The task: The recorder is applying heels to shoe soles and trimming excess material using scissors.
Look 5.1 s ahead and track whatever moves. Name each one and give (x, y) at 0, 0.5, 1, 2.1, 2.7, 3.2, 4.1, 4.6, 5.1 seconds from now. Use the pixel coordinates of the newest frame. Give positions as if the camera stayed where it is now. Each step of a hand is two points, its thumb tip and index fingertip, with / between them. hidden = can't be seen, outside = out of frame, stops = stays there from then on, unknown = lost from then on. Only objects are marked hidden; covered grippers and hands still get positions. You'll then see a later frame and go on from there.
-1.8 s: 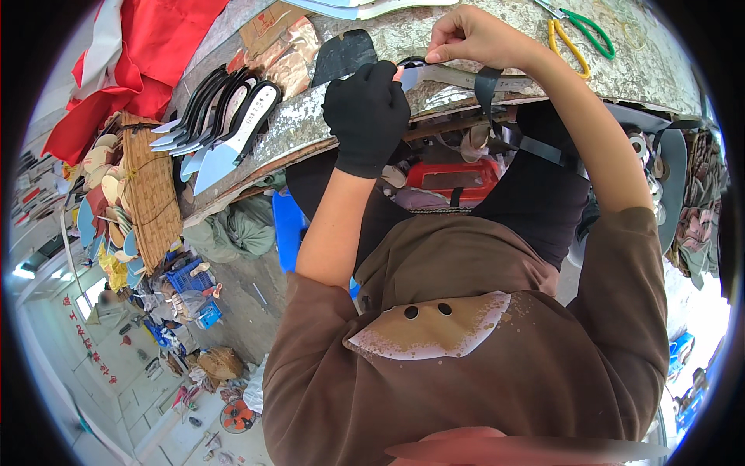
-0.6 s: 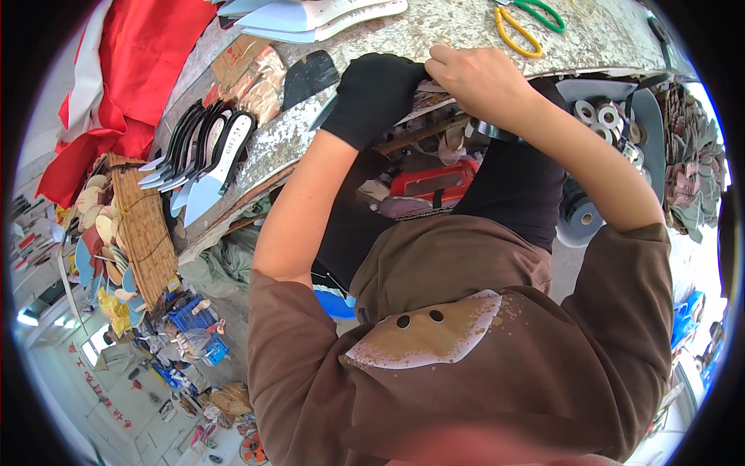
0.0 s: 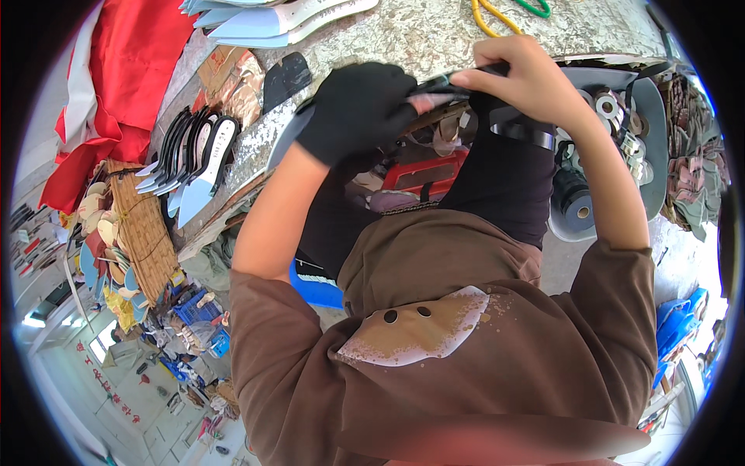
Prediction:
white insole with blue toe: (367, 114) (277, 238) (307, 215) (378, 191) (350, 190) (346, 154) (389, 170) (398, 211) (331, 182)
green and yellow scissors: (506, 9) (506, 9) (506, 9) (506, 9) (506, 9) (490, 1) (458, 185) (447, 194) outside
long black binding strip: (466, 84) (407, 116) (515, 141) (500, 151) (468, 174) (468, 152) (499, 153) (508, 151) (508, 151)
left hand: (428, 108)/(408, 96) (305, 194)/(301, 170) (311, 142)/(319, 133) (417, 179)/(391, 150) (344, 206)/(355, 174) (354, 134)/(362, 130) (412, 140)/(397, 120) (405, 173)/(396, 165) (298, 161)/(317, 153)
right hand: (460, 79)/(501, 77) (375, 145)/(377, 137) (344, 159)/(354, 150) (396, 159)/(400, 148) (566, 150)/(581, 154) (508, 23)/outside (444, 221)/(451, 167) (435, 219)/(437, 186) (386, 135)/(374, 104)

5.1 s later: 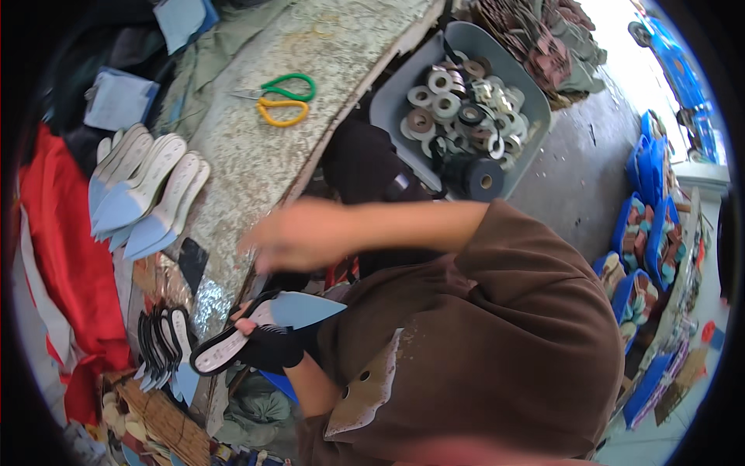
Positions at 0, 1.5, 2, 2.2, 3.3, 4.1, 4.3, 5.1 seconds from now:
white insole with blue toe: (258, 320) (173, 352) stops
stack of blue-toed insoles: (137, 190) (131, 194) (139, 189) (143, 178) (145, 182) (157, 188) (152, 210) (158, 198)
left hand: (234, 316)/(245, 302) (231, 237)/(202, 217) (217, 204)/(180, 192) (217, 202)/(181, 190) (166, 206)/(153, 191) (155, 211)/(145, 199) (155, 232)/(136, 220) (159, 222)/(137, 209)
right hand: (269, 269)/(251, 252) (164, 175)/(155, 155) (179, 169)/(166, 159) (184, 157)/(170, 148) (162, 180)/(157, 160) (183, 188)/(176, 168) (187, 212)/(170, 192) (184, 197)/(181, 179)

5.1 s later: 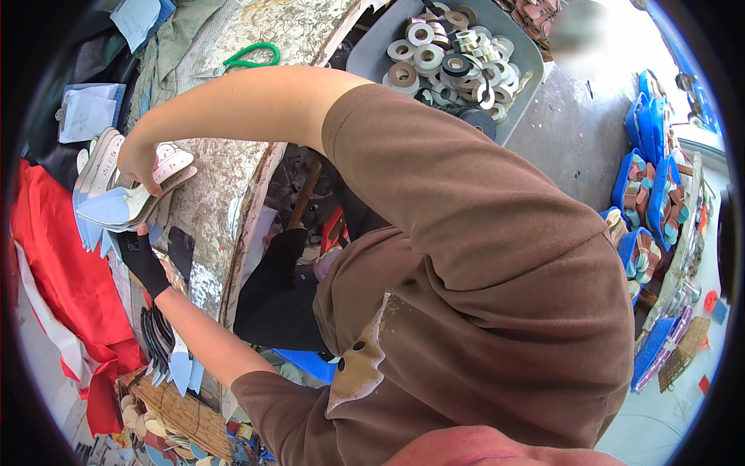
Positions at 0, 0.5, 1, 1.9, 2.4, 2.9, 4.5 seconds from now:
white insole with blue toe: hidden hidden hidden (144, 196) (158, 225) (181, 200) (209, 243)
stack of blue-toed insoles: (134, 203) (127, 213) (120, 203) (129, 208) (130, 200) (146, 219) (146, 219)
left hand: (140, 225)/(118, 219) (128, 239)/(122, 227) (128, 233)/(120, 225) (130, 210)/(127, 207) (130, 197)/(126, 203) (142, 229)/(139, 231) (194, 260)/(185, 255)
right hand: (158, 196)/(154, 178) (160, 213)/(150, 189) (152, 177)/(144, 179) (158, 181)/(156, 162) (163, 200)/(158, 184) (209, 184)/(204, 172) (250, 284)/(258, 276)

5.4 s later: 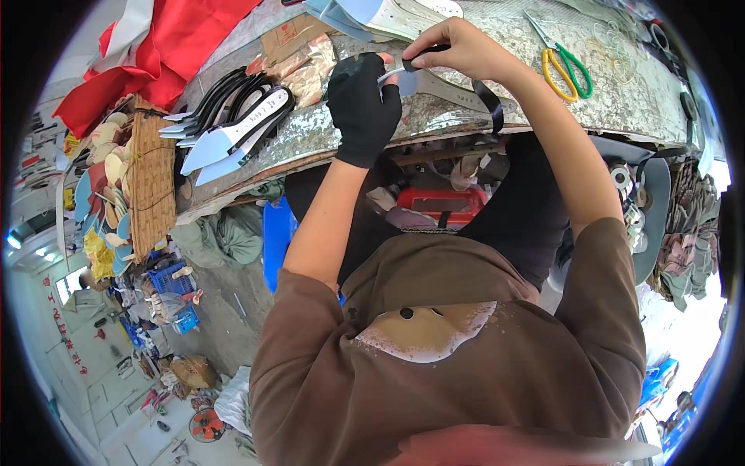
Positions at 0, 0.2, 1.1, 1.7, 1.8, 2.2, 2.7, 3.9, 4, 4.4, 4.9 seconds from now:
white insole with blue toe: (428, 84) (433, 85) (431, 83) (440, 83) (444, 83) (440, 81) (437, 83) (415, 172) (411, 175) (395, 180) (401, 194)
long black binding strip: (483, 93) (497, 107) (492, 112) (494, 107) (497, 107) (491, 123) (490, 132) (506, 153) (503, 156) (415, 151) (408, 167)
left hand: (393, 76)/(388, 60) (404, 75)/(399, 64) (419, 61)/(413, 53) (439, 66)/(433, 56) (439, 68)/(435, 58) (424, 56)/(433, 56) (431, 68)/(432, 64) (456, 176)/(442, 158) (449, 180)/(434, 162) (378, 150)/(385, 138) (378, 140)/(401, 148)
right hand: (417, 63)/(407, 58) (412, 63)/(406, 55) (438, 66)/(445, 62) (452, 58)/(455, 55) (454, 59)/(458, 56) (445, 65)/(461, 65) (461, 75)/(467, 69) (522, 144)/(541, 157) (519, 147)/(539, 161) (420, 162)/(428, 156) (412, 179)/(432, 174)

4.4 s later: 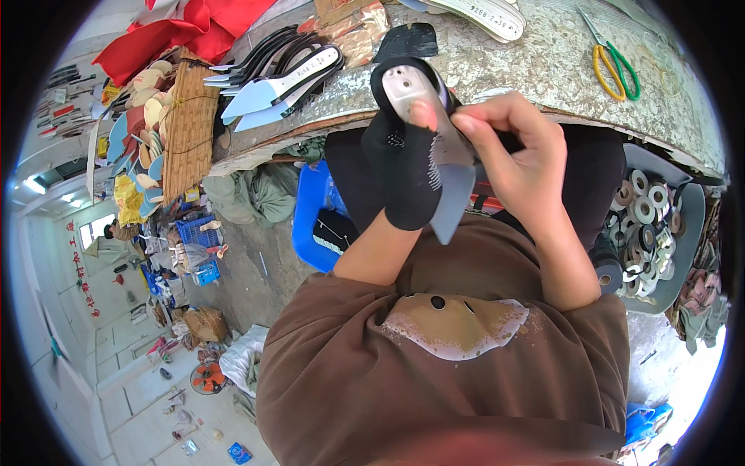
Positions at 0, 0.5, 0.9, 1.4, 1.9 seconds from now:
white insole with blue toe: (433, 137) (438, 156) (441, 148) (402, 181) (430, 150)
long black binding strip: (456, 111) (448, 130) (458, 135) (453, 141) (458, 137)
left hand: (419, 103)/(427, 97) (420, 99)/(443, 111) (427, 107)/(436, 109) (436, 153)/(425, 132) (476, 146)/(475, 135)
right hand: (460, 122)/(468, 118) (450, 143)/(471, 141) (468, 146)/(480, 141) (469, 147)/(461, 137) (472, 146)/(474, 141)

